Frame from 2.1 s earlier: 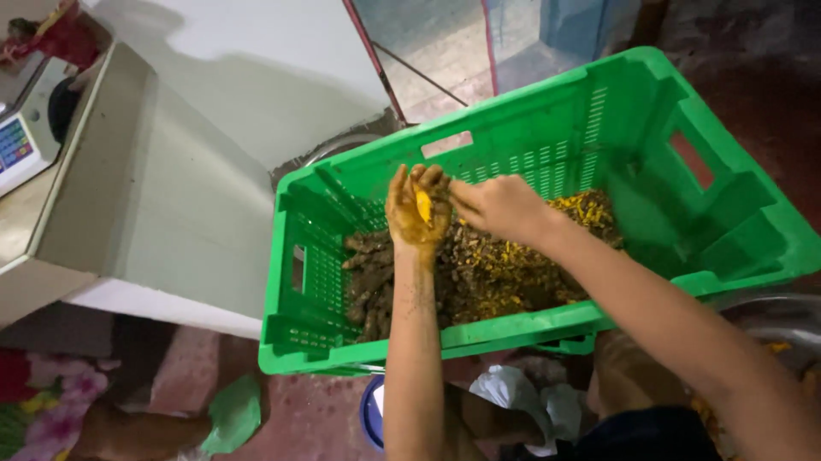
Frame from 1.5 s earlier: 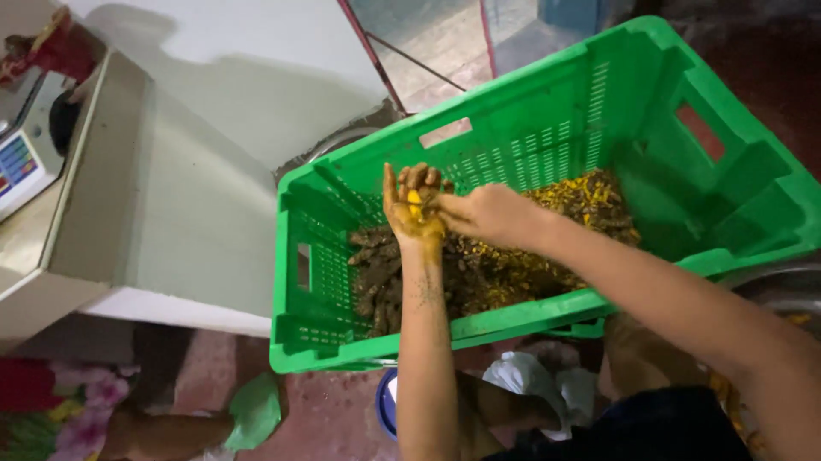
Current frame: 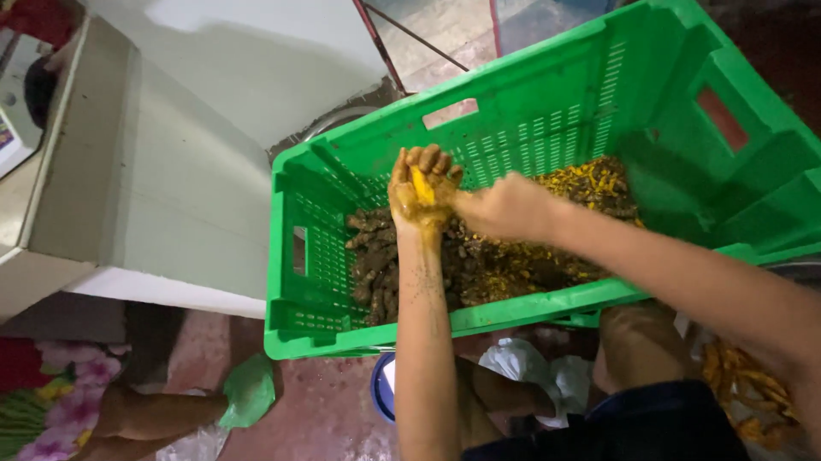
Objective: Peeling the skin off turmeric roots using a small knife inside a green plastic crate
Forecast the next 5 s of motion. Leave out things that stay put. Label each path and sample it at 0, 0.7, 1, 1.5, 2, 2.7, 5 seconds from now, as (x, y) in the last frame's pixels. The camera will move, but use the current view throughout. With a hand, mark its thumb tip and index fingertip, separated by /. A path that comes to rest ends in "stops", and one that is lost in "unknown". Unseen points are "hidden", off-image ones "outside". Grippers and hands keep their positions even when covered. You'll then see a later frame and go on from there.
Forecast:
small knife: (443, 205) (441, 200) (435, 181) (439, 217) (450, 211) hidden hidden
left hand: (400, 148)/(410, 162) (391, 149)/(399, 163) (393, 141)/(412, 158) (393, 142)/(404, 159) (394, 138)/(412, 147) (401, 134)/(423, 146) (420, 248)/(430, 233)
right hand: (464, 210)/(453, 193) (449, 213)/(442, 195) (449, 198)/(446, 181) (456, 228)/(450, 212) (468, 210)/(458, 203) (481, 200)/(490, 183) unknown

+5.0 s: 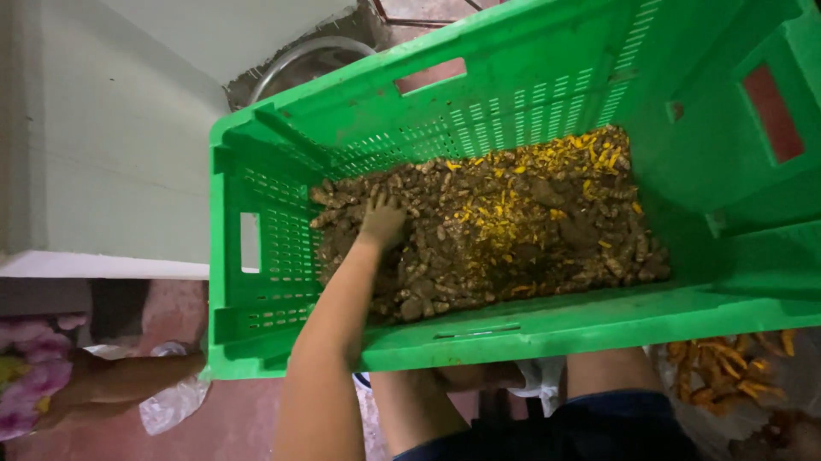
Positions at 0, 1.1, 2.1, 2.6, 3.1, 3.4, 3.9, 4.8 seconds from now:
small knife: hidden hidden (458, 113) (466, 128) (435, 169) (461, 143) (443, 157) hidden
knobby brown turmeric root: hidden (422, 149) (451, 146) (451, 151) (433, 135) (440, 145) (441, 154) (445, 146)
left hand: (394, 229)/(405, 211) (430, 134)/(438, 126) (410, 116)/(467, 89) (352, 137)/(458, 100) (344, 130)/(436, 93) (376, 116)/(449, 91) (431, 142)/(445, 113) (356, 134)/(450, 102)

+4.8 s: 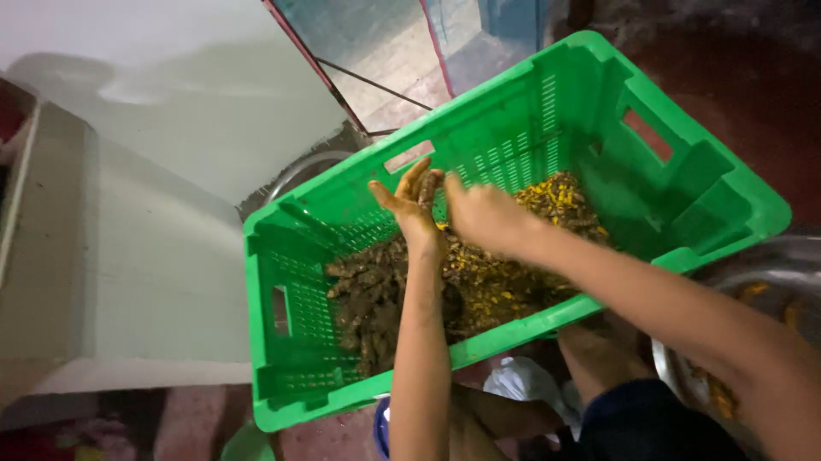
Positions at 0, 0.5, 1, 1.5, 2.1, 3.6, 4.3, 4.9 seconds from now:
small knife: hidden hidden hidden (423, 201) (436, 190) (430, 190) (430, 180) (430, 171)
knobby brown turmeric root: (428, 188) (427, 186) (418, 195) (415, 193) (420, 202) (420, 195) (403, 197) (414, 187)
left hand: (366, 189)/(426, 161) (365, 187)/(420, 166) (366, 188)/(420, 170) (355, 195)/(408, 171) (361, 195)/(415, 173) (357, 203)/(417, 160) (387, 192)/(397, 169) (365, 182)/(405, 157)
right hand: (461, 216)/(450, 193) (456, 213)/(445, 192) (449, 235)/(439, 215) (448, 213)/(435, 199) (456, 198)/(449, 184) (448, 212)/(438, 190) (447, 217)/(438, 191) (447, 189)/(435, 176)

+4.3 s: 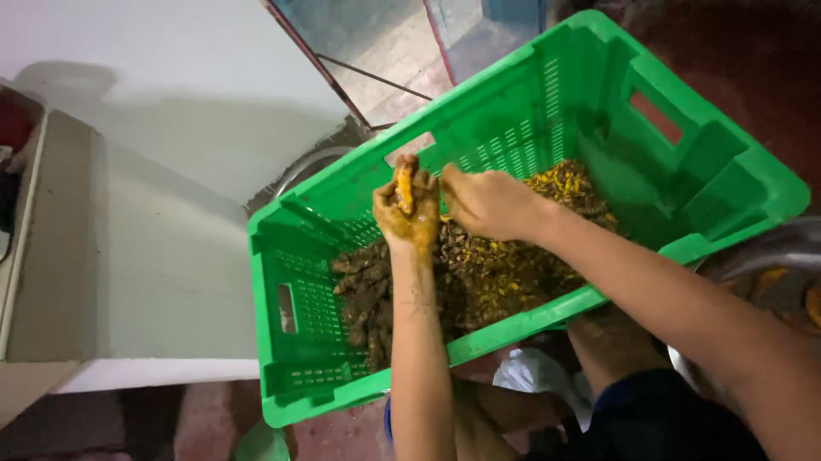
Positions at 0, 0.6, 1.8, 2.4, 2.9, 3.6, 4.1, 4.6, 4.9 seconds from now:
small knife: (432, 166) (432, 157) hidden (416, 177) (411, 187) (410, 175) (418, 193) (404, 219) (411, 186)
knobby brown turmeric root: (405, 184) (416, 174) (411, 186) (411, 182) (407, 187) (416, 188) (410, 203) (401, 201) (404, 196)
left hand: (389, 180)/(399, 156) (366, 170)/(406, 143) (354, 203)/(397, 159) (382, 166)/(407, 139) (398, 169)/(399, 155) (399, 172)/(399, 155) (394, 191)/(392, 176) (384, 187)/(384, 178) (383, 170)/(396, 172)
right hand: (449, 203)/(440, 177) (450, 175)/(437, 162) (447, 198)/(430, 182) (439, 189)/(421, 167) (441, 197)/(432, 178) (440, 199)/(433, 171) (440, 212)/(430, 193) (433, 231)/(418, 211) (439, 202)/(428, 184)

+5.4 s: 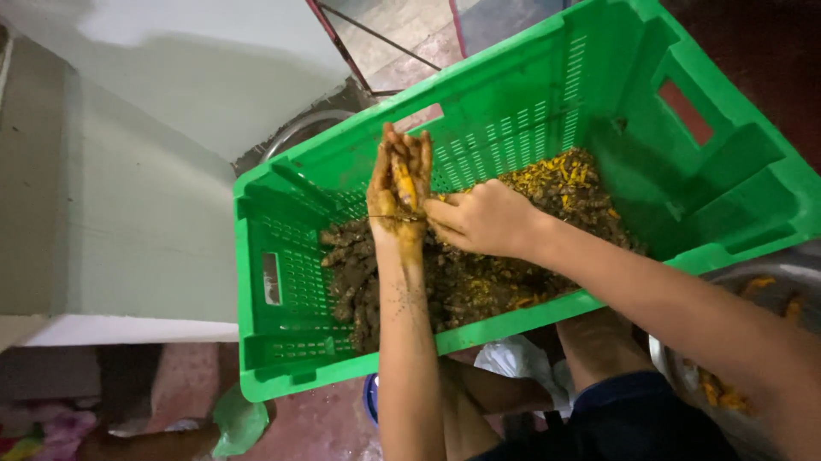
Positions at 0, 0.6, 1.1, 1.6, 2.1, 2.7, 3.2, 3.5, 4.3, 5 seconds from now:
small knife: (405, 218) (430, 190) (424, 205) (434, 164) (428, 182) (435, 161) (439, 188) (436, 179) (421, 181) (424, 156)
knobby brown turmeric root: (404, 178) (409, 170) (405, 180) (433, 172) (430, 173) (424, 174) (433, 179) (432, 173) (428, 166) (435, 174)
left hand: (383, 150)/(390, 128) (389, 147)/(402, 123) (377, 150)/(378, 127) (406, 151)/(421, 117) (415, 150)/(421, 128) (406, 152)/(412, 127) (417, 163)/(424, 141) (419, 157)/(426, 133) (407, 161)/(419, 130) (412, 148)/(414, 133)
right hand: (436, 227)/(429, 208) (444, 205)/(434, 184) (448, 212)/(436, 193) (457, 184)/(456, 163) (457, 198)/(448, 174) (454, 185)/(445, 163) (457, 201)/(458, 191) (462, 192)/(451, 179) (462, 189)/(441, 176) (469, 174)/(452, 158)

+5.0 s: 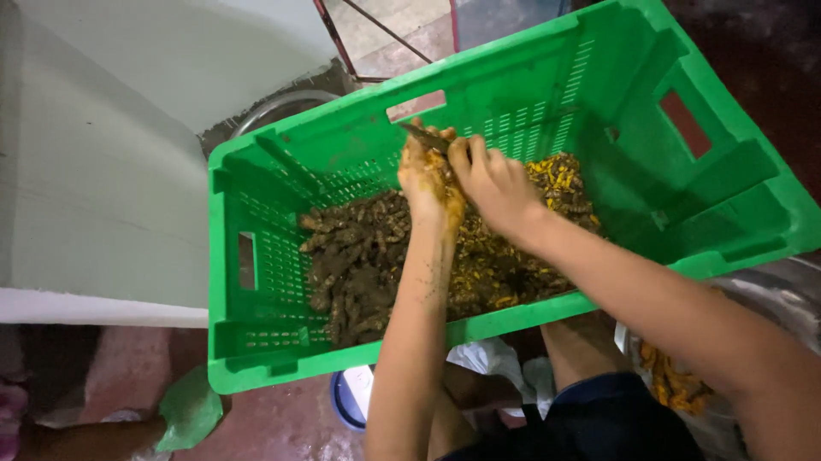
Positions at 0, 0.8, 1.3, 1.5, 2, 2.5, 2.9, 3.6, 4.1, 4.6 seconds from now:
small knife: (430, 140) (464, 138) (445, 140) (439, 175) (439, 164) (437, 164) (452, 129) (435, 146) (425, 184) (435, 158)
knobby brown turmeric root: (436, 160) (423, 143) (432, 146) (418, 153) (423, 147) (427, 143) (437, 139) (424, 148) (413, 150) (415, 146)
left hand: (416, 130)/(418, 115) (406, 119)/(413, 104) (423, 127)/(431, 111) (408, 145)/(411, 128) (418, 144)/(423, 120) (418, 138)/(427, 116) (433, 125)/(437, 101) (412, 130)/(413, 105) (397, 138)/(399, 112) (403, 120)/(396, 88)
right hand: (475, 163)/(459, 144) (456, 149)/(469, 135) (458, 159)/(451, 144) (467, 186)/(456, 163) (457, 169)/(446, 148) (455, 179)/(450, 145) (465, 146)/(456, 121) (454, 180)/(442, 153) (448, 203)/(433, 173) (452, 183)/(441, 152)

